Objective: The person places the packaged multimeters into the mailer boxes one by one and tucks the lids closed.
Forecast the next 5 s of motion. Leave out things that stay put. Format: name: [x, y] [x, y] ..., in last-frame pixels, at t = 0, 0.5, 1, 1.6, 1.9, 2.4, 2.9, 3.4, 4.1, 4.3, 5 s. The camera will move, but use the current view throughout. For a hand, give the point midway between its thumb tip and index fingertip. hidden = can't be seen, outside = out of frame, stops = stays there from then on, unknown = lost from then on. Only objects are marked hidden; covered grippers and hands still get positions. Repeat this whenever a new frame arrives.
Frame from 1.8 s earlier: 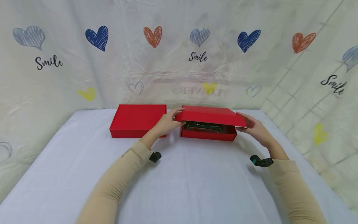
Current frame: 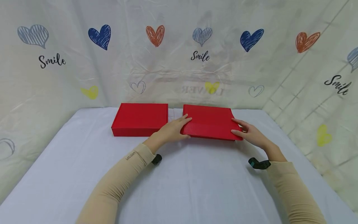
right hand: [237, 125] [232, 124] [230, 128] [229, 128] [229, 130] [229, 129] [228, 128] [227, 127] [229, 127] [236, 126] [241, 133]

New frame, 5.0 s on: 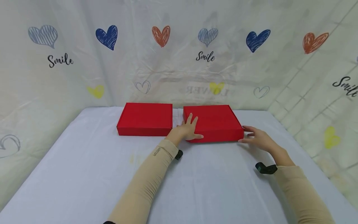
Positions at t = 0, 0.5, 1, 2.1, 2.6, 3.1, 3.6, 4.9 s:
right hand: [246, 134] [245, 135] [247, 136] [248, 134] [244, 126] [230, 126] stops

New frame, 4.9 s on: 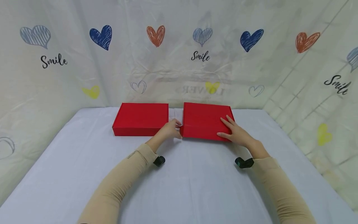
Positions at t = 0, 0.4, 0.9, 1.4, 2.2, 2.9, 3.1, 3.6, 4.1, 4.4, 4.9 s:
left hand: [187, 131] [187, 132] [188, 132] [188, 131] [198, 123] stops

